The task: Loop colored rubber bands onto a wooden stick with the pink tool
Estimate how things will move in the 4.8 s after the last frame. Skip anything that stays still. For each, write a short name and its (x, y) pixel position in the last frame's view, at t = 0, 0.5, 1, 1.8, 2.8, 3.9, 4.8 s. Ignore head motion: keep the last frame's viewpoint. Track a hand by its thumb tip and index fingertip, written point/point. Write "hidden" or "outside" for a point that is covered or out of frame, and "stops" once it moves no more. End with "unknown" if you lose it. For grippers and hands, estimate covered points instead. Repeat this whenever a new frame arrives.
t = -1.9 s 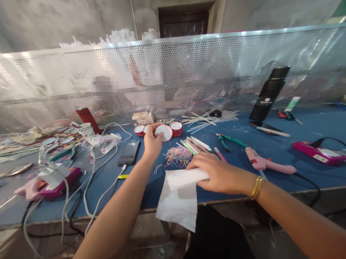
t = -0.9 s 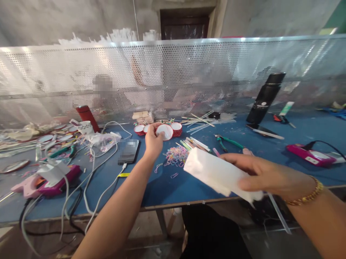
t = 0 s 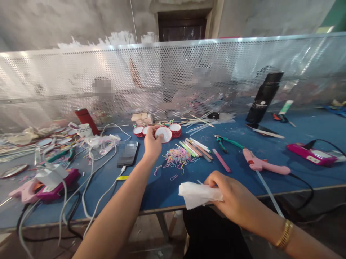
white paper towel: (198, 194) (186, 190) (193, 188) stops
left hand: (162, 135)/(160, 127) (162, 136)/(160, 127) (163, 136)/(160, 128) (161, 136)/(159, 127) (162, 136)/(160, 128) (168, 140)/(164, 133) (164, 140)/(161, 134)
right hand: (216, 194)/(206, 187) (200, 196)/(186, 181) (190, 169)/(184, 172) (171, 178)/(171, 179) (167, 169)/(159, 168) (184, 142)/(179, 146) (177, 142)/(177, 142)

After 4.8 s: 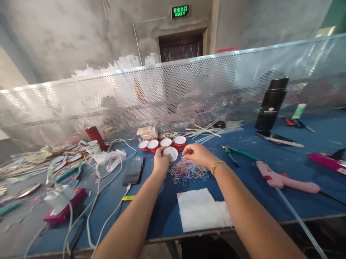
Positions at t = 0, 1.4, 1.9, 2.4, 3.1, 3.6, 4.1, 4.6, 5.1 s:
small pink rubber band: hidden hidden hidden hidden hidden hidden hidden (181, 160) (176, 153)
right hand: (184, 157)/(183, 157) (187, 153)/(184, 153) (187, 161)/(183, 160) (193, 158)/(191, 159) (197, 166)/(194, 167) (191, 162)/(185, 164) (186, 163)/(184, 163) (183, 160)/(183, 161) (181, 155)/(183, 157)

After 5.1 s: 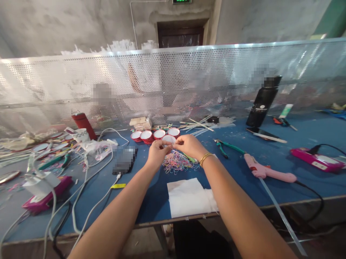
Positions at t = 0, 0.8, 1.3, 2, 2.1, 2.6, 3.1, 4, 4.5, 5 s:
left hand: (174, 146)/(171, 145) (162, 145)/(165, 147) (171, 140)/(171, 145) (171, 142)/(171, 145) (169, 142)/(170, 145) (168, 142)/(169, 145) (167, 142)/(166, 147) (170, 144)/(166, 141) (171, 142)/(166, 141) (171, 140)/(162, 139)
right hand: (174, 146)/(175, 149) (177, 135)/(179, 141) (173, 140)/(174, 143) (171, 142)/(172, 145) (171, 142)/(172, 146) (171, 143)/(172, 146) (170, 143)/(164, 140) (166, 158)/(168, 136) (167, 160)/(168, 139) (163, 157)/(167, 135)

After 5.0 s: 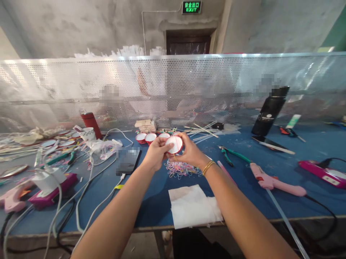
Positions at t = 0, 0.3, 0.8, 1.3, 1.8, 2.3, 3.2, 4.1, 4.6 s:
stack of red-rimmed white discs: (175, 145) (176, 145) (178, 149) (176, 146) (165, 139) (163, 138) (163, 139) (174, 145) (178, 147)
left hand: (177, 144)/(168, 142) (176, 142)/(169, 142) (178, 145)/(172, 144) (175, 143)/(171, 137) (161, 138)/(160, 134) (160, 138)/(158, 133) (159, 138)/(157, 133) (167, 136)/(168, 137) (171, 140)/(172, 139)
right hand: (169, 160)/(173, 138) (168, 161)/(172, 140) (169, 164)/(171, 141) (168, 159)/(169, 142) (166, 153)/(168, 152) (168, 152)/(170, 152) (168, 152)/(165, 149) (178, 138)/(174, 138) (179, 137)/(177, 141)

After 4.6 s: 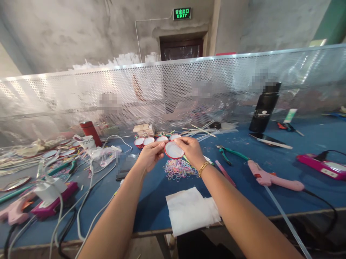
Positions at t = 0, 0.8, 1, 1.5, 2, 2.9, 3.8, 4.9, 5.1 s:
left hand: (167, 143)/(168, 142) (168, 146)/(166, 146) (169, 147)/(167, 147) (168, 142)/(168, 143) (169, 146)/(166, 145) (166, 147)/(162, 147) (172, 156)/(170, 154) (175, 157)/(171, 158) (173, 155)/(170, 155)
right hand: (175, 140)/(173, 144) (174, 142)/(174, 146) (174, 142)/(174, 146) (176, 140)/(176, 145) (173, 144)/(172, 146) (171, 147)/(171, 149) (176, 141)/(177, 143) stops

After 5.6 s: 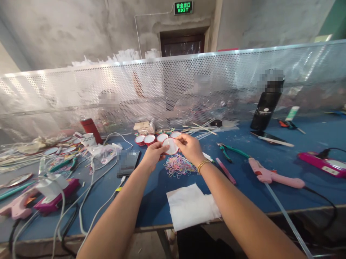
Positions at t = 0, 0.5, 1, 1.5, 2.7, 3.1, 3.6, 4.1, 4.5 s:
stack of red-rimmed white discs: (170, 146) (163, 145) (165, 148) stops
left hand: (171, 144)/(167, 147) (164, 141)/(161, 145) (164, 146)/(164, 145) (164, 148)/(164, 145) (163, 147)/(163, 145) (163, 147)/(163, 145) (165, 148)/(162, 136) (164, 148)/(167, 142) (163, 149)/(167, 143)
right hand: (175, 140)/(174, 141) (184, 154)/(182, 156) (185, 152)/(183, 154) (186, 153)/(183, 154) (179, 152)/(177, 152) (180, 151)/(179, 151) (181, 149)/(180, 149) (184, 152)/(180, 153) (183, 154)/(182, 155)

